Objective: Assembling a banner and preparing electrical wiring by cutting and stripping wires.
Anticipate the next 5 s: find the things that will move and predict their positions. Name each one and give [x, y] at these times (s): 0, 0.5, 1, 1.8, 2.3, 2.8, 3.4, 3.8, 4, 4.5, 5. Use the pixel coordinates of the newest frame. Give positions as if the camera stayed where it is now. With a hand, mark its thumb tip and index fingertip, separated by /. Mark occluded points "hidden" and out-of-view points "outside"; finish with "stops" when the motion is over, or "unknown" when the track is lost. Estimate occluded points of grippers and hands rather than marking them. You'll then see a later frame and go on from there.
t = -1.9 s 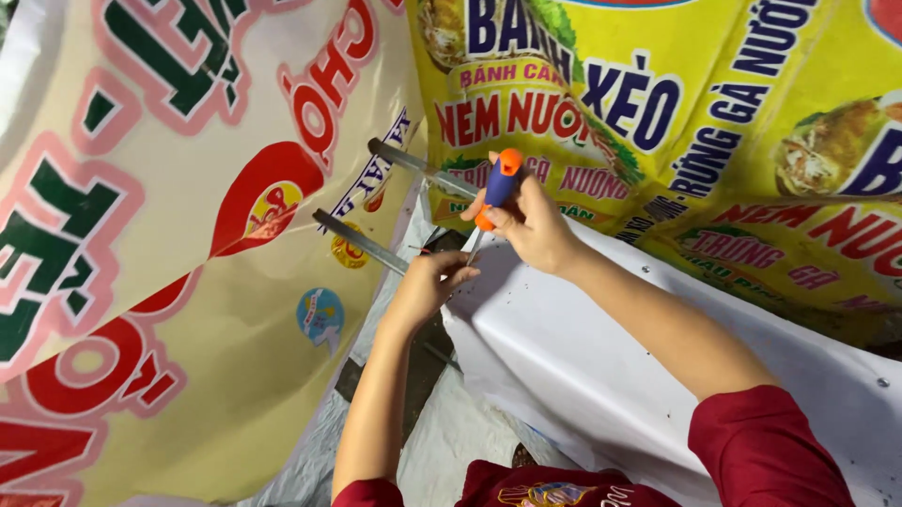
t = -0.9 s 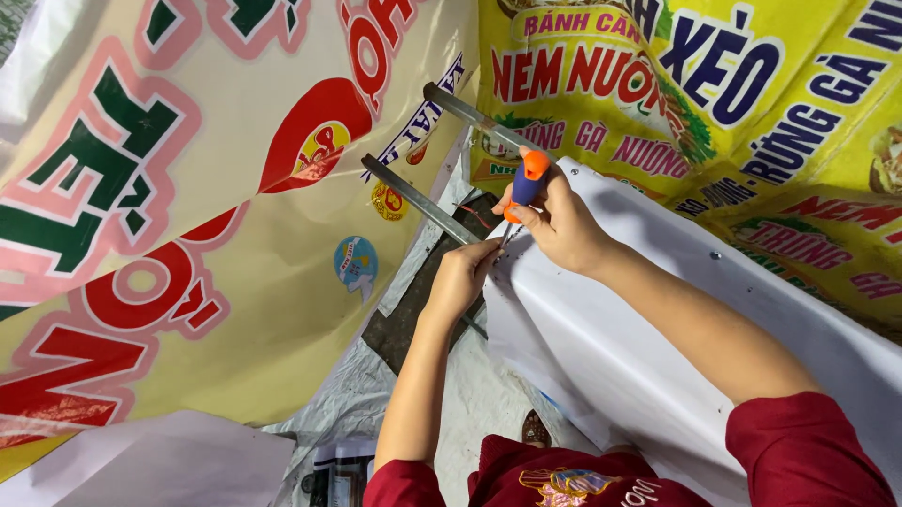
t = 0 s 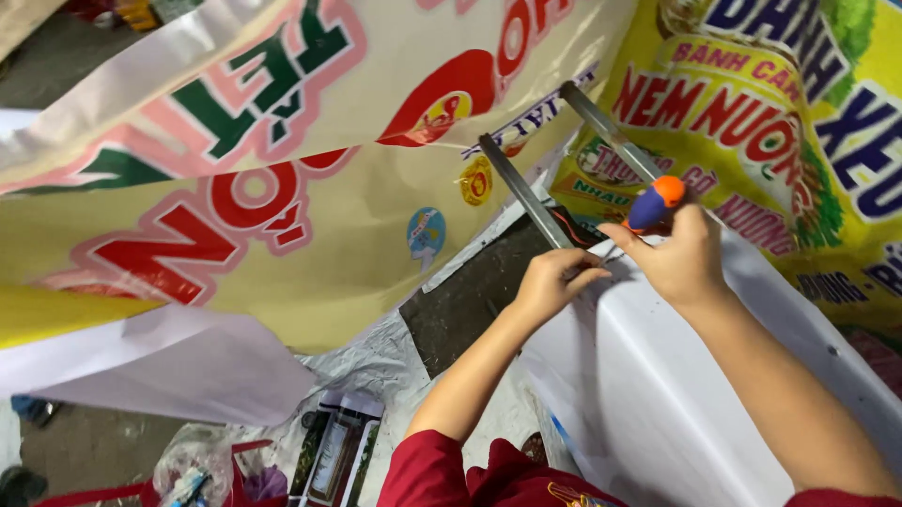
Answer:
blue and orange screwdriver: [644, 214] [650, 209] [652, 203] [636, 213] [620, 216] [618, 210] [621, 212] [614, 198] [641, 217] [641, 212] [638, 201]
left hand: [607, 276]/[599, 267] [609, 275]/[597, 263] [609, 274]/[596, 258] [607, 270]/[599, 260] [603, 269]/[596, 262] [597, 268]/[584, 269] [612, 269]/[595, 265] [611, 261]/[599, 258] [615, 266]/[611, 269] [613, 271]/[598, 258] [600, 261]/[576, 255]
right hand: [609, 226]/[651, 210] [618, 220]/[657, 187] [622, 217]/[661, 187] [612, 227]/[644, 205] [596, 232]/[631, 213] [585, 240]/[625, 192] [603, 235]/[626, 199] [597, 231]/[619, 186] [624, 236]/[619, 180] [604, 236]/[627, 220] [630, 215]/[632, 216]

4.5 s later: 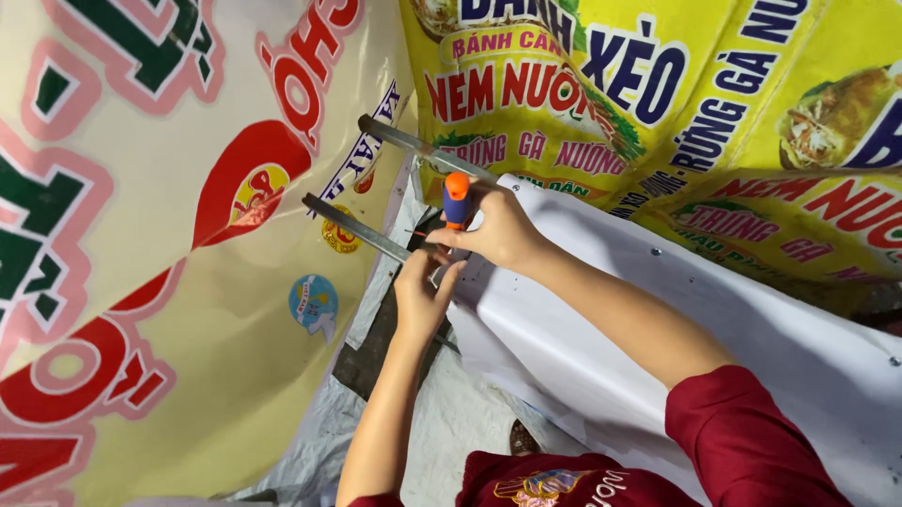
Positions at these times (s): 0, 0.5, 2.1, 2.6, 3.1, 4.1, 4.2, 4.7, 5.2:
blue and orange screwdriver: [455, 210] [435, 207] [754, 215] outside outside outside outside outside outside
left hand: [466, 266]/[449, 260] [453, 262]/[431, 265] [459, 308]/[445, 275] unknown
right hand: [435, 243]/[449, 220] [433, 222]/[438, 220] [711, 210]/[724, 194] [859, 481]/[870, 459] outside outside outside outside outside

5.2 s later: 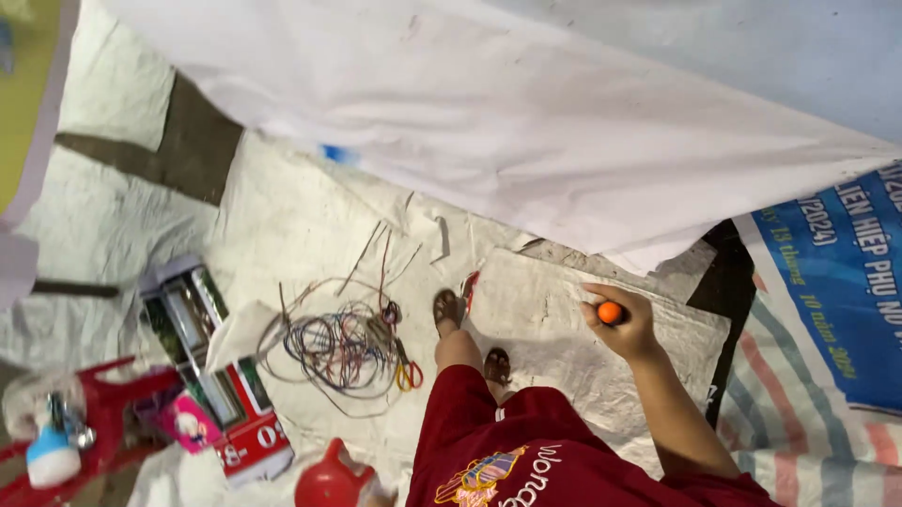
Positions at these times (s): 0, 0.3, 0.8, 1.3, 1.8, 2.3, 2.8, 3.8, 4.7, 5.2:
blue and orange screwdriver: [612, 313] [576, 314] [565, 316] [459, 289] [431, 346] [463, 360] [482, 358] [465, 343] [491, 344] [491, 344]
scissors with red and yellow handles: [404, 366] [404, 366] [404, 366] [404, 366] [404, 366] [404, 366] [404, 366] [404, 366] [404, 366] [457, 354]
brown sheathed electrical cable: [271, 349] [271, 349] [271, 349] [271, 349] [271, 349] [271, 349] [271, 349] [271, 349] [330, 339] [336, 352]
left hand: [379, 430]/[393, 436] outside/[415, 478] [401, 504]/[397, 502] [271, 434]/[274, 431] [291, 387]/[292, 384] [276, 334]/[285, 334] [338, 316]/[342, 324] [367, 325]/[366, 328] [334, 349]/[334, 350] [340, 361]/[342, 360]
right hand: [584, 309]/[587, 288] [550, 316]/[549, 299] [540, 328]/[533, 311] [440, 302]/[440, 269] [422, 353]/[425, 324] [456, 366]/[463, 362] [478, 364]/[482, 361] [460, 352]/[467, 339] [449, 376]/[458, 364] [458, 372]/[465, 369]

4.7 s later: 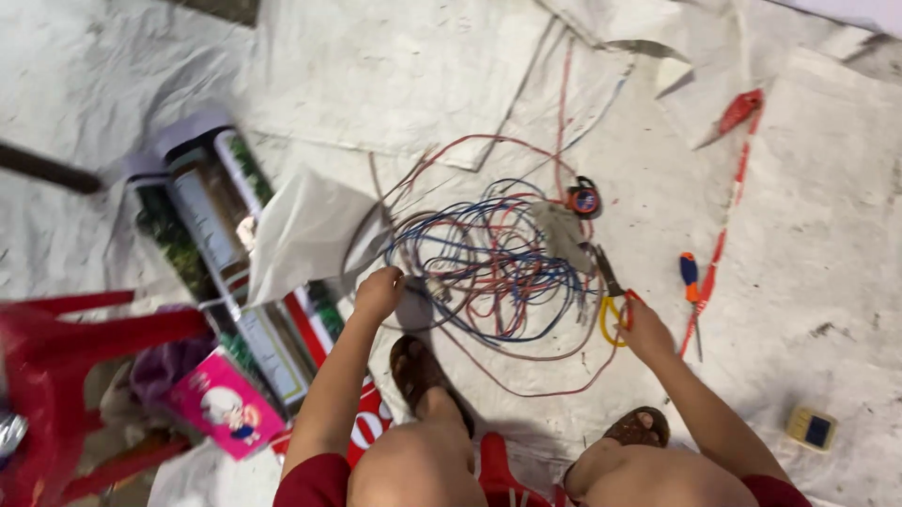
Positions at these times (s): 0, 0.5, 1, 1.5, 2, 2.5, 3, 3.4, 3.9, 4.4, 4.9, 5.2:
scissors with red and yellow handles: [615, 296] [617, 286] [630, 290] [643, 293] [649, 279] [680, 256] outside hidden hidden outside outside outside
brown sheathed electrical cable: [392, 261] [408, 280] [406, 288] [391, 257] [402, 254] [437, 250] [580, 231] [832, 331] [830, 401] [812, 474] [797, 448] [737, 373]
left hand: [402, 282]/[400, 279] [414, 299]/[415, 295] [412, 302]/[413, 296] [388, 274]/[365, 250] [396, 266]/[388, 266] [415, 264]/[429, 279] [622, 371]/[636, 374] outside outside/[812, 506] outside outside outside
right hand: [617, 329]/[630, 305] [628, 319]/[640, 313] [633, 320]/[661, 302] [646, 321]/[667, 328] [651, 291]/[664, 307] [658, 285]/[668, 292] outside/[887, 365] outside outside outside outside outside

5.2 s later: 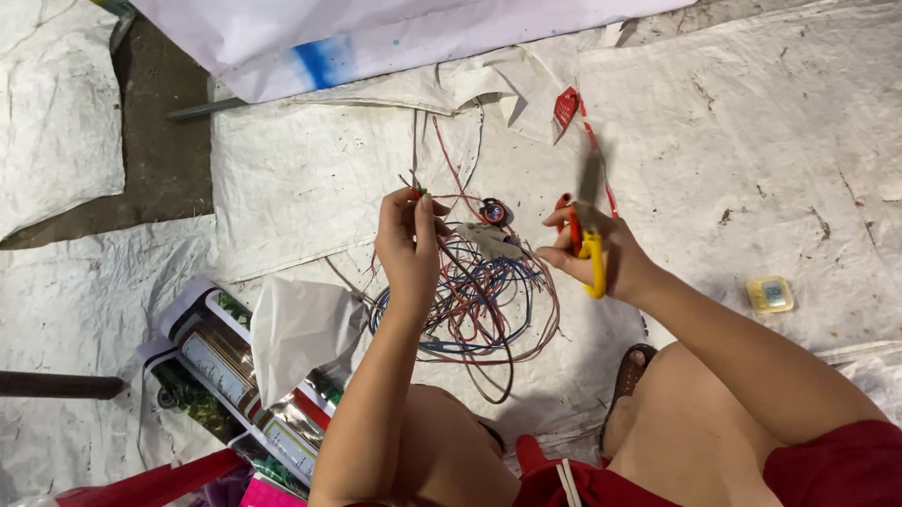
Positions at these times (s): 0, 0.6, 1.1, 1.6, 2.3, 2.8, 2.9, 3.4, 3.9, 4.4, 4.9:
scissors with red and yellow handles: [586, 225] [520, 229] [520, 234] [520, 233] [523, 238] [539, 230] [549, 223] [571, 229] [592, 197] [590, 192] [550, 209]
brown sheathed electrical cable: [482, 299] [469, 308] [469, 310] [471, 317] [473, 323] [475, 315] [479, 315] [532, 309] [540, 306] [521, 307] [492, 317]
left hand: [423, 199]/[424, 193] [431, 207]/[429, 199] [430, 209]/[431, 202] [448, 218]/[446, 211] [455, 221]/[454, 217] [449, 217]/[450, 203] [454, 213]/[455, 209] [527, 213]/[523, 210] [524, 213]/[534, 201] [524, 220]/[527, 213] [457, 196]/[454, 176]
right hand: [545, 254]/[550, 220] [530, 267]/[539, 226] [537, 266]/[537, 229] [542, 259]/[535, 226] [542, 266]/[544, 233] [543, 266]/[554, 226] [540, 260]/[561, 233] [525, 238]/[552, 232] [527, 223]/[561, 216] [531, 207]/[565, 189] [533, 246]/[565, 200]

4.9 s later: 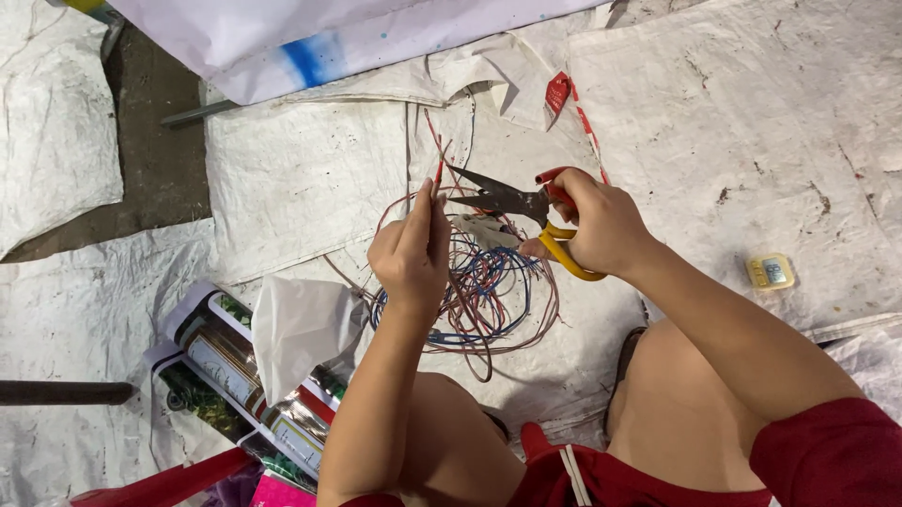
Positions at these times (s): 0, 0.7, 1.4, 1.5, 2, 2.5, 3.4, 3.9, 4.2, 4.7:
scissors with red and yellow handles: [536, 207] [545, 209] [546, 205] [549, 205] [541, 219] [544, 237] [555, 246] [552, 244] [543, 256] [545, 254]
brown sheathed electrical cable: [474, 324] [471, 320] [469, 323] [469, 324] [494, 320] [499, 329] [510, 326] [512, 327] [509, 322] [499, 323]
left hand: [435, 200]/[430, 180] [436, 207]/[437, 186] [455, 213]/[462, 193] [455, 215]/[464, 192] [467, 227]/[490, 226] [472, 247]/[489, 251] [498, 261]/[495, 261] [495, 260]/[491, 257] [482, 248]/[480, 247] [479, 244]/[475, 244]
right hand: [519, 246]/[552, 197] [528, 244]/[558, 198] [534, 246]/[558, 195] [539, 243]/[557, 193] [551, 246]/[558, 209] [550, 266]/[564, 225] [550, 294]/[569, 225] [552, 278]/[567, 225] [537, 295]/[527, 258] [544, 293]/[536, 249]

